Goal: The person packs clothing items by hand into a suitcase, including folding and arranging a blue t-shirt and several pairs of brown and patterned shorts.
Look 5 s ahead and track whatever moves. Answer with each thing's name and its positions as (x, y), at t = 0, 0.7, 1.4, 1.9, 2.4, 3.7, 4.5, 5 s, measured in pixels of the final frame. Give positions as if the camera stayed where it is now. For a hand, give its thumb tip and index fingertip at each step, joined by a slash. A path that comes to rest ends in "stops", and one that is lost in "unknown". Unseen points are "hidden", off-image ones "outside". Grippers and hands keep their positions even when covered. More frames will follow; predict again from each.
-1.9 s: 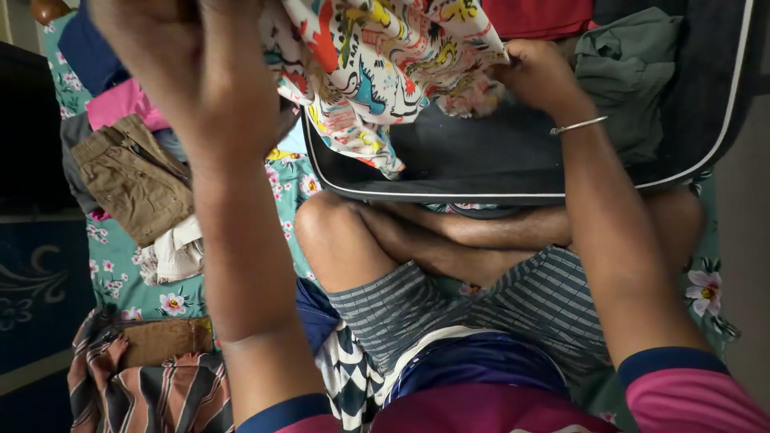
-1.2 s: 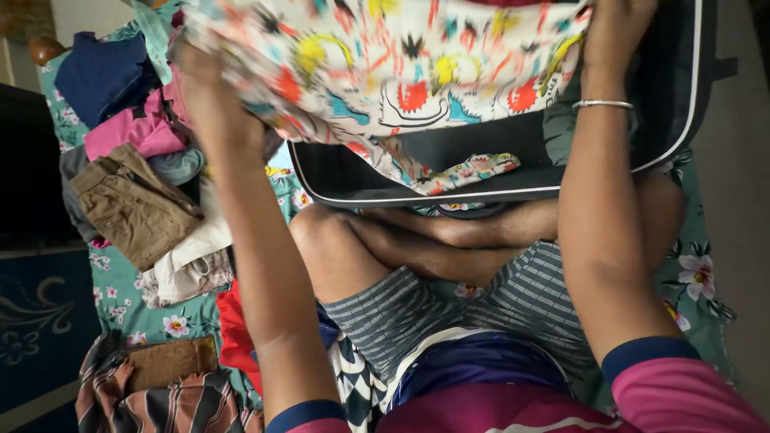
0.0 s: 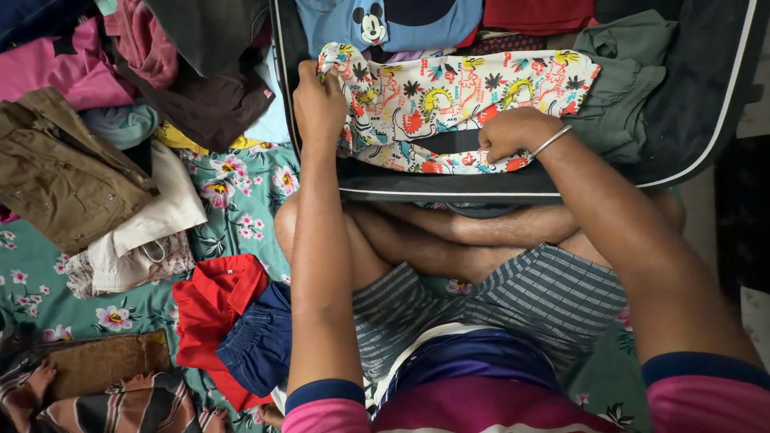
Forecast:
white dinosaur-print garment: (448, 102) (455, 106) (453, 108) (458, 107) (457, 101) (461, 96) (478, 94) (479, 103)
left hand: (331, 70)/(321, 71) (338, 69)/(318, 59) (380, 166)/(378, 151) (369, 154)/(366, 147) (372, 129)/(364, 121) (350, 92)/(346, 79) (379, 120)/(365, 113) (360, 90)/(351, 100)
right hand: (491, 162)/(493, 150) (552, 114)/(552, 110) (548, 107)/(561, 92) (531, 169)/(532, 149) (536, 119)/(541, 118) (536, 110)/(561, 99) (625, 62)/(622, 49) (604, 75)/(613, 75)

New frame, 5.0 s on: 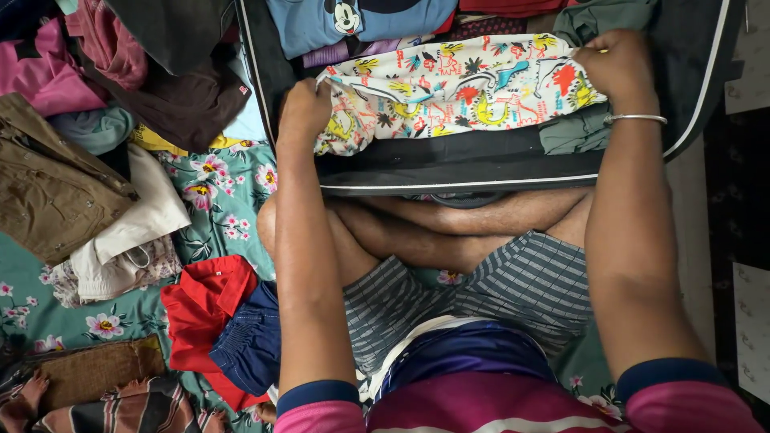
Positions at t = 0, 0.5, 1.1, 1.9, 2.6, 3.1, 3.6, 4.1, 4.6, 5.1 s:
white dinosaur-print garment: (451, 88) (443, 88) (436, 90) (456, 88) (454, 113) (451, 110) (446, 114) (419, 118) (416, 118) (409, 127)
left hand: (328, 79)/(319, 91) (317, 71)/(315, 85) (327, 80)/(324, 90) (332, 82)/(325, 100) (341, 122)/(326, 103) (329, 97)/(325, 90) (342, 91)/(329, 82) (344, 88)/(332, 81) (346, 88)/(335, 82) (424, 109)/(408, 86)
right hand: (577, 53)/(587, 53) (564, 42)/(573, 43) (544, 54)/(553, 52) (590, 37)/(596, 32) (561, 74)/(583, 51) (576, 70)/(588, 38) (540, 76)/(551, 44) (483, 102)/(484, 73) (492, 92)/(493, 80) (497, 104)/(506, 97)

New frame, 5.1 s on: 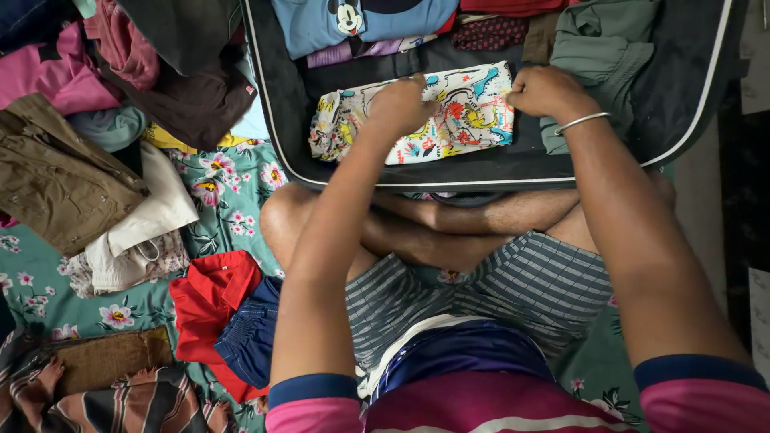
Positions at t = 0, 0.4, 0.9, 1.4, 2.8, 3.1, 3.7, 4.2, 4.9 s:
left hand: (434, 106)/(418, 83) (457, 110)/(436, 89) (445, 103)/(434, 95) (428, 108)/(412, 90) (447, 66)/(433, 94) (461, 84)/(447, 102) (409, 108)/(401, 112) (395, 100)/(385, 87) (435, 113)/(421, 111)
right hand: (509, 101)/(518, 93) (505, 106)/(514, 98) (505, 107)/(516, 100) (500, 106)/(514, 102) (482, 109)/(488, 99) (460, 121)/(467, 112) (470, 116)/(478, 110) (457, 128)/(471, 123) (455, 134)/(471, 132)

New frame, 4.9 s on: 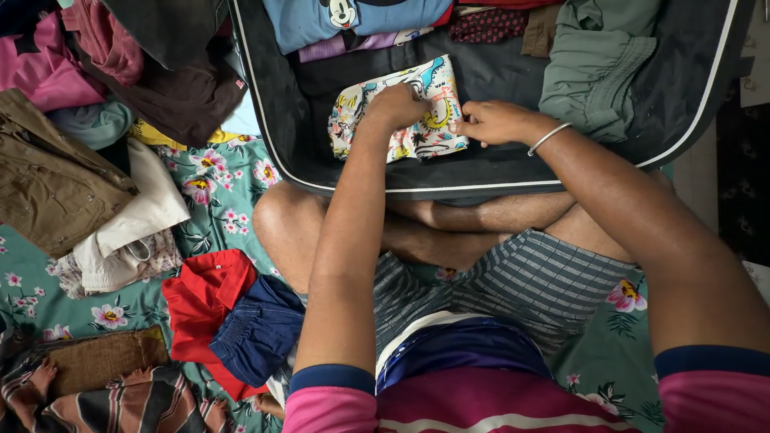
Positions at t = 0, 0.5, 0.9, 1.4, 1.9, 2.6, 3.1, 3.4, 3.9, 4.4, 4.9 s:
white dinosaur-print garment: (403, 115) (407, 117) (422, 111) (425, 110) (422, 107) (435, 105) (451, 103) (453, 102) (454, 104) (464, 100) (463, 100)
left hand: (431, 107)/(417, 105) (444, 105)/(430, 107) (447, 80)/(433, 100) (387, 139)/(357, 117) (378, 123)/(359, 105) (403, 95)/(388, 95) (438, 104)/(436, 89) (442, 112)/(445, 96) (435, 94)/(438, 87) (421, 85)/(410, 92) (422, 97)/(409, 97)
right hand: (451, 128)/(468, 126) (468, 120)/(475, 118) (473, 118)/(474, 108) (475, 110)/(475, 100) (478, 119)/(487, 111) (478, 119)/(485, 108) (480, 103)/(489, 87) (461, 96)/(481, 60) (467, 108)/(467, 76) (496, 97)/(506, 66) (475, 105)/(497, 67)

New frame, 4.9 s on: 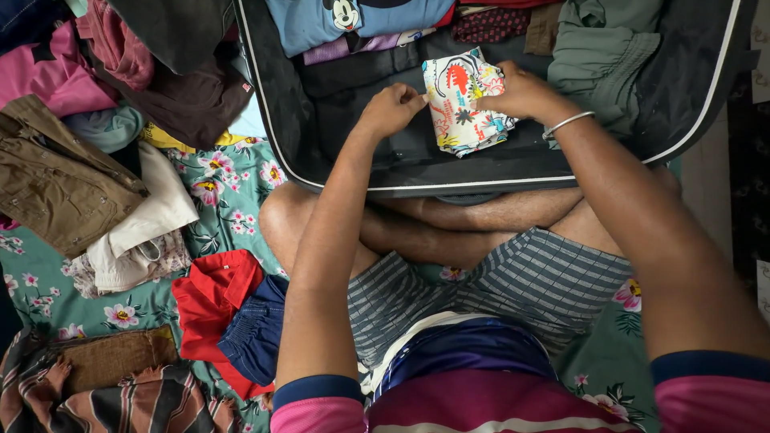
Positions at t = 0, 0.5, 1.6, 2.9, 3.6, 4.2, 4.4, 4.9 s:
white dinosaur-print garment: (467, 102) (476, 92) (476, 108) (589, 99) (594, 102) (619, 93) stops
left hand: (425, 98)/(413, 100) (429, 98)/(409, 91) (446, 107)/(444, 97) (434, 99)/(421, 94) (434, 99)/(420, 94) (429, 70)/(420, 63) (376, 71)/(371, 60) (138, 164)/(103, 178)
right hand: (478, 107)/(501, 69) (486, 95)/(483, 67) (496, 103)/(484, 90) (587, 118)/(619, 98) (591, 127)/(629, 88) (471, 131)/(486, 101) (473, 144)/(487, 119) (476, 148)/(485, 123)

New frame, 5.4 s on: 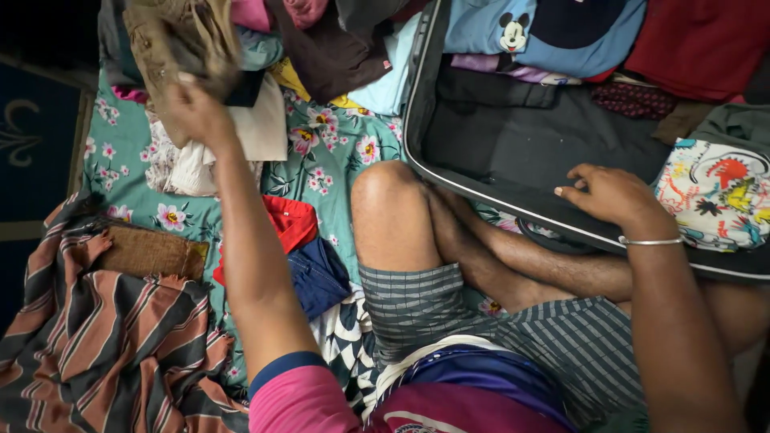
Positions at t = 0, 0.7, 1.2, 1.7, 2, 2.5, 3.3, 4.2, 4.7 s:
brown khaki shorts: (180, 58) (234, 114) (483, 59) (525, 105) (517, 113) (518, 105) (642, 116) (625, 112) (578, 115)
left hand: (186, 77)/(188, 75) (67, 90)/(77, 67) outside (474, 35)/(472, 44) (479, 83)/(469, 90) (493, 96)/(482, 97) (512, 56)/(510, 52) (558, 152)/(562, 118) (510, 43)/(512, 48)
right hand: (562, 193)/(576, 174) (565, 192)/(578, 175) (566, 167)/(594, 131) (697, 119)/(692, 119) (606, 137)/(642, 113) (584, 107)/(618, 78) outside outside (736, 71)/(748, 66)

